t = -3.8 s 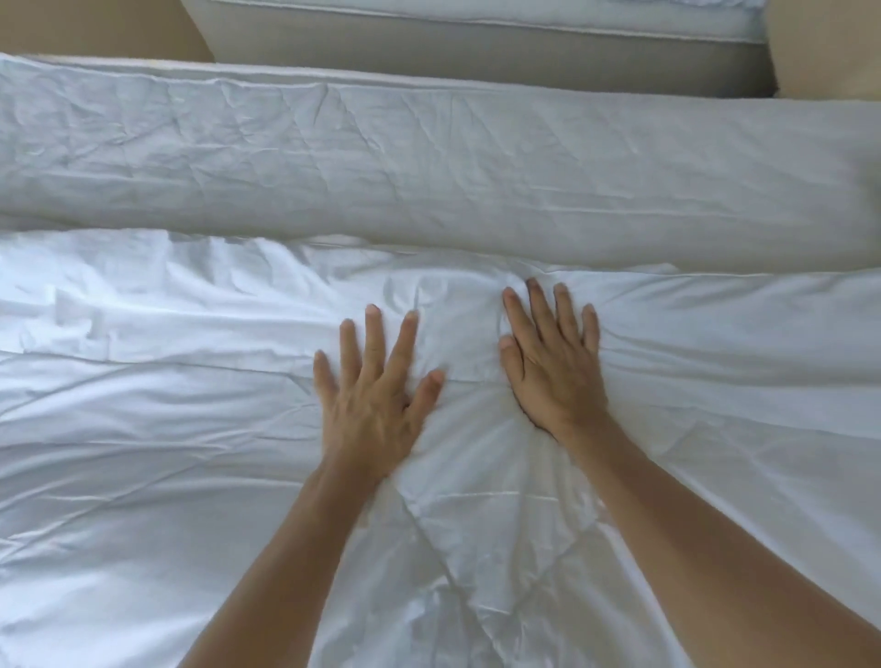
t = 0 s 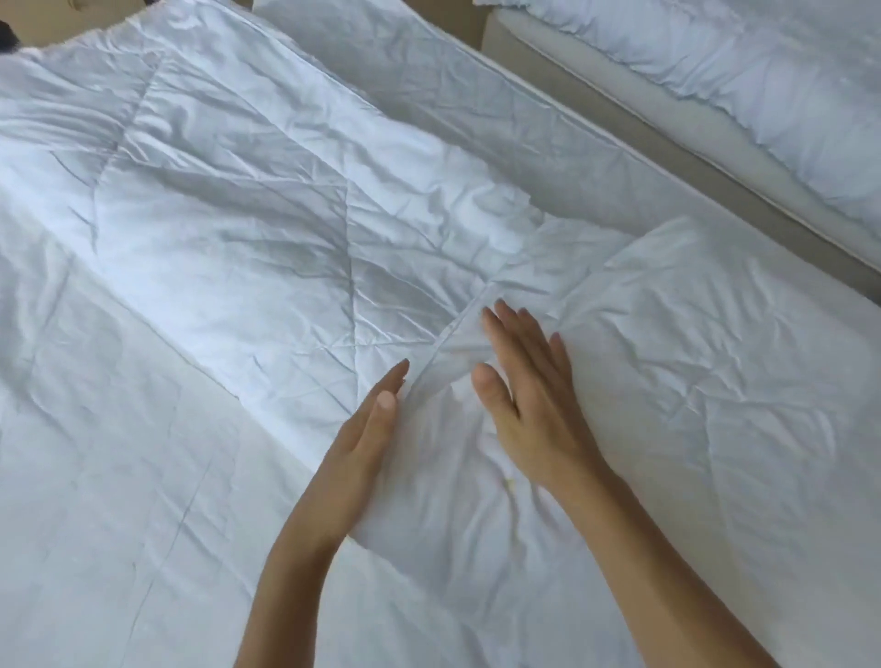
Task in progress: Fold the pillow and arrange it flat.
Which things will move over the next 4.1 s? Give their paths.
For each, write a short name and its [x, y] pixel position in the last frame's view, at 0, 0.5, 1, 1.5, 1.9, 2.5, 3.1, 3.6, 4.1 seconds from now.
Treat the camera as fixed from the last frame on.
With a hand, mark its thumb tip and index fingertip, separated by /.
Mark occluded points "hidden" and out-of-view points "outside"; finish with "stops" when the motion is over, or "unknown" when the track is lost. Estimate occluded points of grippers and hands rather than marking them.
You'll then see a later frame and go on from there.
white quilt: [427, 303] [454, 326] [451, 322] [416, 320] [412, 296] [419, 311] [410, 322] [422, 339] [422, 325]
left hand: [407, 398]/[423, 357] [634, 358]/[561, 341] [589, 362]/[544, 378] [485, 370]/[425, 363] [500, 346]/[471, 324] [621, 372]/[590, 320] [494, 444]/[473, 389] [704, 650]/[692, 559] [522, 459]/[501, 395]
right hand: [486, 362]/[486, 309] [700, 261]/[723, 271] [700, 225]/[714, 271] [603, 227]/[590, 247] [598, 233]/[602, 241] [603, 298]/[610, 252] [582, 310]/[588, 275] [696, 354]/[702, 319] [617, 424]/[625, 372]

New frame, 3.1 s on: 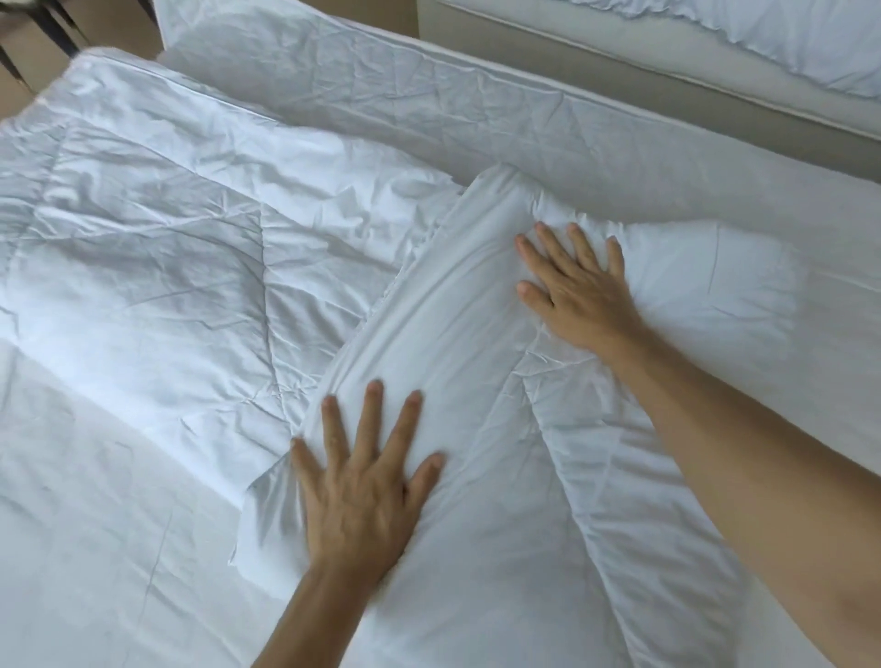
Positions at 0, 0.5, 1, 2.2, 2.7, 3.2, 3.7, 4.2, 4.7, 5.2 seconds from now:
white quilt: [385, 331] [396, 348] [396, 333] [132, 217] stops
left hand: [437, 457]/[411, 400] [714, 653]/[688, 544] [458, 472]/[428, 405] unknown
right hand: [522, 286]/[525, 245] [659, 306]/[663, 264] [572, 407]/[574, 346] unknown

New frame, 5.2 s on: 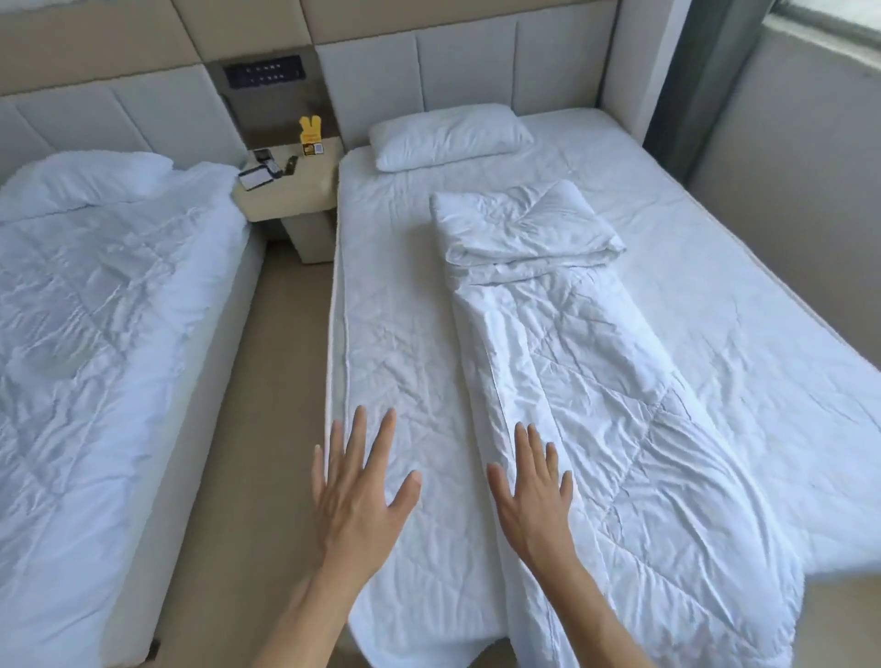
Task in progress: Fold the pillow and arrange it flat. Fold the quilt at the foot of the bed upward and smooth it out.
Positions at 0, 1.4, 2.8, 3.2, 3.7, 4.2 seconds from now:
white quilt: [599, 406] [599, 406] [617, 490] [621, 496] [616, 495] [616, 517]
left hand: [412, 472]/[387, 412] outside outside outside outside outside
right hand: [495, 462]/[521, 424] outside outside outside outside outside

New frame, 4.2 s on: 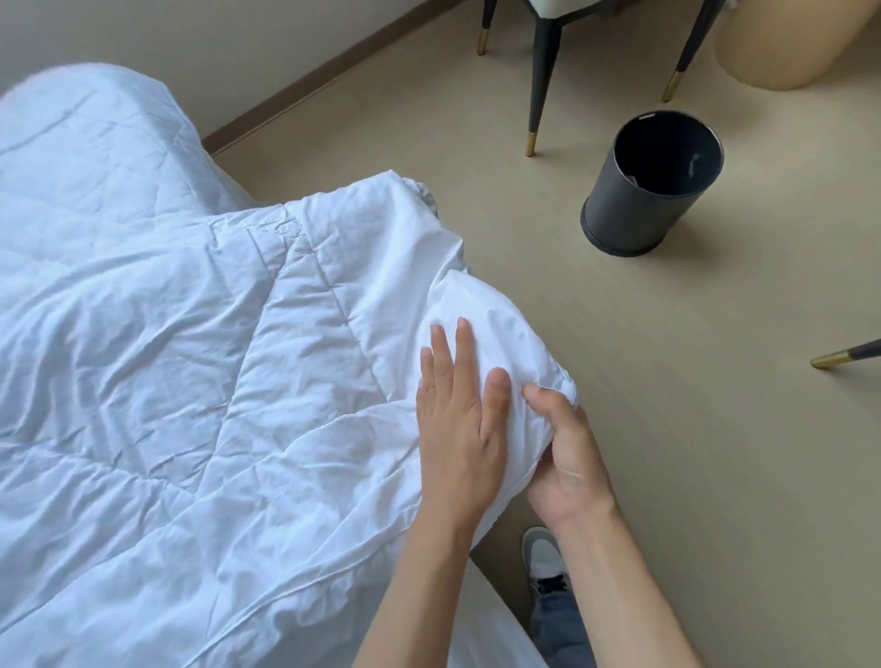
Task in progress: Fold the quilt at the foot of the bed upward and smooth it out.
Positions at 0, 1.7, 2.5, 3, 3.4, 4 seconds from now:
white quilt: [234, 427] hidden hidden outside outside outside

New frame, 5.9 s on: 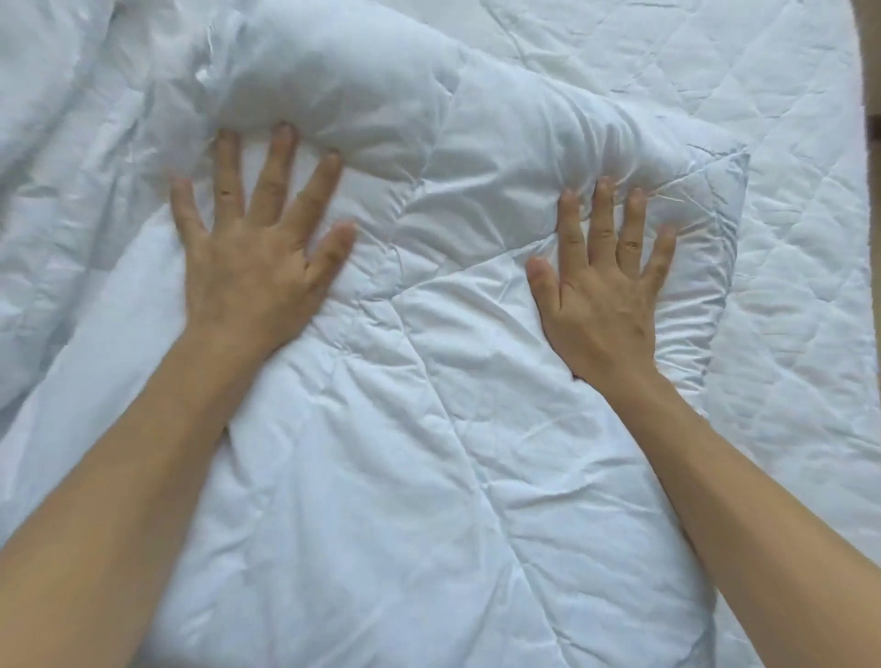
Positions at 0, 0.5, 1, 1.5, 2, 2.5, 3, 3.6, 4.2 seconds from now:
white quilt: [385, 344] [287, 317] [164, 367] [207, 372] [179, 369] [283, 371] [333, 365] [343, 356] [397, 347]
left hand: [339, 226]/[319, 159] [267, 392]/[251, 322] [236, 503]/[211, 411] [240, 521]/[217, 426] [214, 541]/[208, 434] [352, 486]/[356, 394] [351, 159]/[344, 76] [398, 222]/[395, 146] [644, 570]/[646, 461]
right hand: [541, 259]/[577, 195] [536, 394]/[570, 336] [533, 565]/[569, 470] [533, 557]/[568, 483] [555, 602]/[607, 532] [562, 583]/[604, 527] [554, 555]/[606, 503] [552, 535]/[598, 483] [780, 663]/[675, 565]

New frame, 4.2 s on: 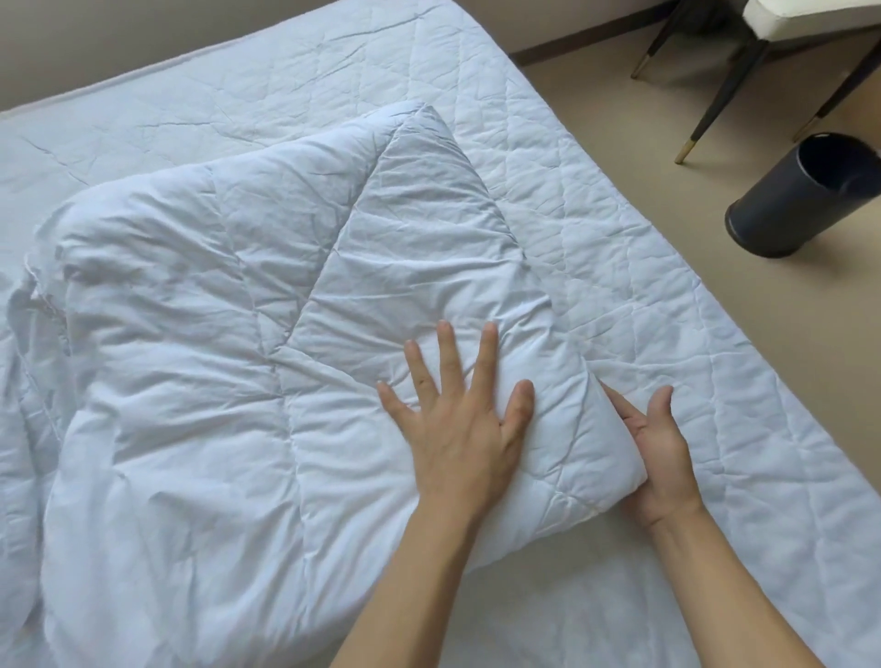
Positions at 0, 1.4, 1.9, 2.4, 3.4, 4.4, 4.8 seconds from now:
white quilt: [296, 372] hidden hidden outside outside outside outside

